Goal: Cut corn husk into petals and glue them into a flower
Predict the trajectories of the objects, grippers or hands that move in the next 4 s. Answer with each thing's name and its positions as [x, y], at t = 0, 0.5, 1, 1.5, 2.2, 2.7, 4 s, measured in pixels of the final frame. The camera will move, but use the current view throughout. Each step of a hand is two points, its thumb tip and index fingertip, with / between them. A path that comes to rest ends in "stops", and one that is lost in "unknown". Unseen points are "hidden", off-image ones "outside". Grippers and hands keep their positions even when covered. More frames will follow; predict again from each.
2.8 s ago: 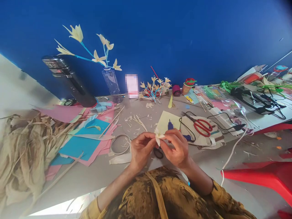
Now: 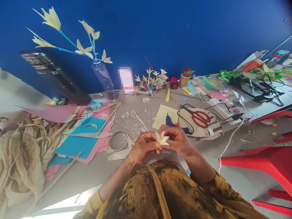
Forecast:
small corn husk flower: [162, 139] [158, 136] [158, 136] [156, 137] [156, 136] [153, 137] [158, 136]
left hand: [162, 144]/[159, 145] [159, 141]/[155, 140] [158, 140]/[155, 138] [158, 140]/[154, 138] [156, 139]/[154, 138] [155, 139]/[151, 138] [156, 138]/[155, 137]
right hand: [161, 145]/[162, 140] [159, 141]/[161, 141] [159, 138]/[163, 142] stops

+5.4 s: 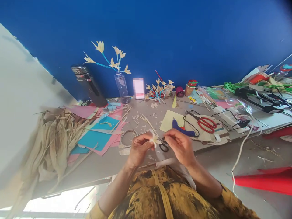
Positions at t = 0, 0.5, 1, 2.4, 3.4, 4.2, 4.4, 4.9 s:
small corn husk flower: [155, 140] [156, 143] [148, 133] [141, 118] [140, 117] [140, 117] [141, 116] [138, 115]
left hand: [154, 143]/[153, 142] [156, 147]/[154, 144] [149, 135]/[149, 134] [140, 121]/[140, 123] [141, 119]/[139, 121] [141, 119]/[139, 121] [141, 119]/[138, 121] [139, 119]/[136, 121]
right hand: [165, 138]/[163, 140] [158, 138]/[160, 143] [162, 135]/[165, 143] [161, 148]/[160, 149] [161, 147]/[161, 149] [161, 145]/[161, 149] stops

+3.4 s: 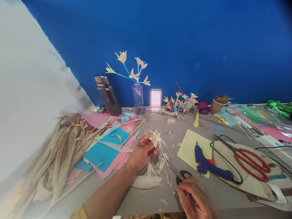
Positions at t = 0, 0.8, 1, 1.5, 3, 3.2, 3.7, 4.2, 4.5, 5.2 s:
small corn husk flower: [156, 138] [156, 138] [157, 137] [153, 135] [166, 147] [169, 148] [166, 148] [166, 148] [165, 148] [168, 151]
left hand: [157, 142]/[154, 143] [158, 143]/[154, 143] [157, 142]/[153, 143] [155, 142]/[150, 142] [167, 153]/[166, 154] [166, 151]/[167, 153] [169, 154]/[166, 157] [168, 155]/[164, 154] [168, 156]/[163, 156] [172, 165]/[173, 153]
right hand: [182, 189]/[181, 194] [181, 185]/[181, 192] [179, 184]/[179, 191] [180, 185]/[179, 193] [171, 149]/[170, 150] [173, 147]/[174, 153] [171, 148]/[171, 151] [177, 163]/[177, 170] [175, 166]/[175, 172] [170, 160]/[170, 165]

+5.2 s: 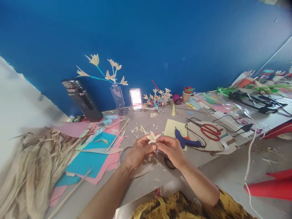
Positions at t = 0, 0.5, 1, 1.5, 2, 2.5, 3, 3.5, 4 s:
small corn husk flower: [153, 138] [247, 60] [230, 55] [177, 104] [168, 113] [158, 118] [142, 105] [144, 114] [145, 116]
left hand: [157, 147]/[157, 139] [144, 138]/[146, 136] [152, 128]/[154, 137] [144, 133]/[148, 135] [159, 121]/[158, 121] [164, 120]/[160, 121] [144, 110]/[142, 113] [141, 118]/[142, 118] [133, 115]/[136, 115]
right hand: [155, 144]/[156, 148] [225, 81]/[228, 82] [225, 68]/[223, 71] [182, 104]/[180, 106] [168, 118]/[169, 121] [162, 120]/[162, 124] [170, 140]/[170, 145] [182, 153]/[180, 156] [181, 152]/[180, 155]

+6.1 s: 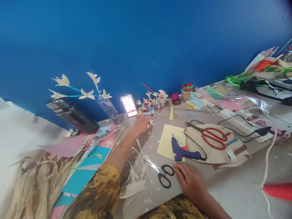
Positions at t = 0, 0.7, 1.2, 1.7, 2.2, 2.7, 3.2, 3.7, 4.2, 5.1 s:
narrow corn husk strip: hidden hidden hidden [131, 149] [128, 151] [121, 140] [130, 152] [127, 157] [129, 156] [132, 155]
right hand: [177, 168]/[174, 170] [176, 167]/[175, 171] [176, 169]/[176, 173] [176, 170]/[176, 172] [177, 169]/[177, 172] [168, 164]/[168, 170] [131, 152]/[133, 155] [129, 157]/[133, 160] [132, 154]/[133, 155] [136, 153]/[136, 155]

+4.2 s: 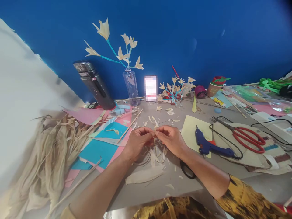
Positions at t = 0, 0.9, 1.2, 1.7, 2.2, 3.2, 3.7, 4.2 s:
narrow corn husk strip: [154, 134] [154, 134] [141, 147] [159, 139] [155, 143] [152, 133] [151, 128] [156, 131]
left hand: [157, 134]/[154, 136] [154, 135]/[153, 139] [138, 129]/[134, 135] [143, 127]/[139, 123] [158, 134]/[157, 138] [151, 128]/[150, 127] [143, 124]/[142, 122] [153, 131]/[153, 131]
right hand: [156, 133]/[155, 135] [157, 135]/[156, 137] [160, 133]/[160, 135] [158, 133]/[161, 135] [154, 141]/[156, 144] [154, 135]/[157, 137] [158, 128]/[159, 133] unknown

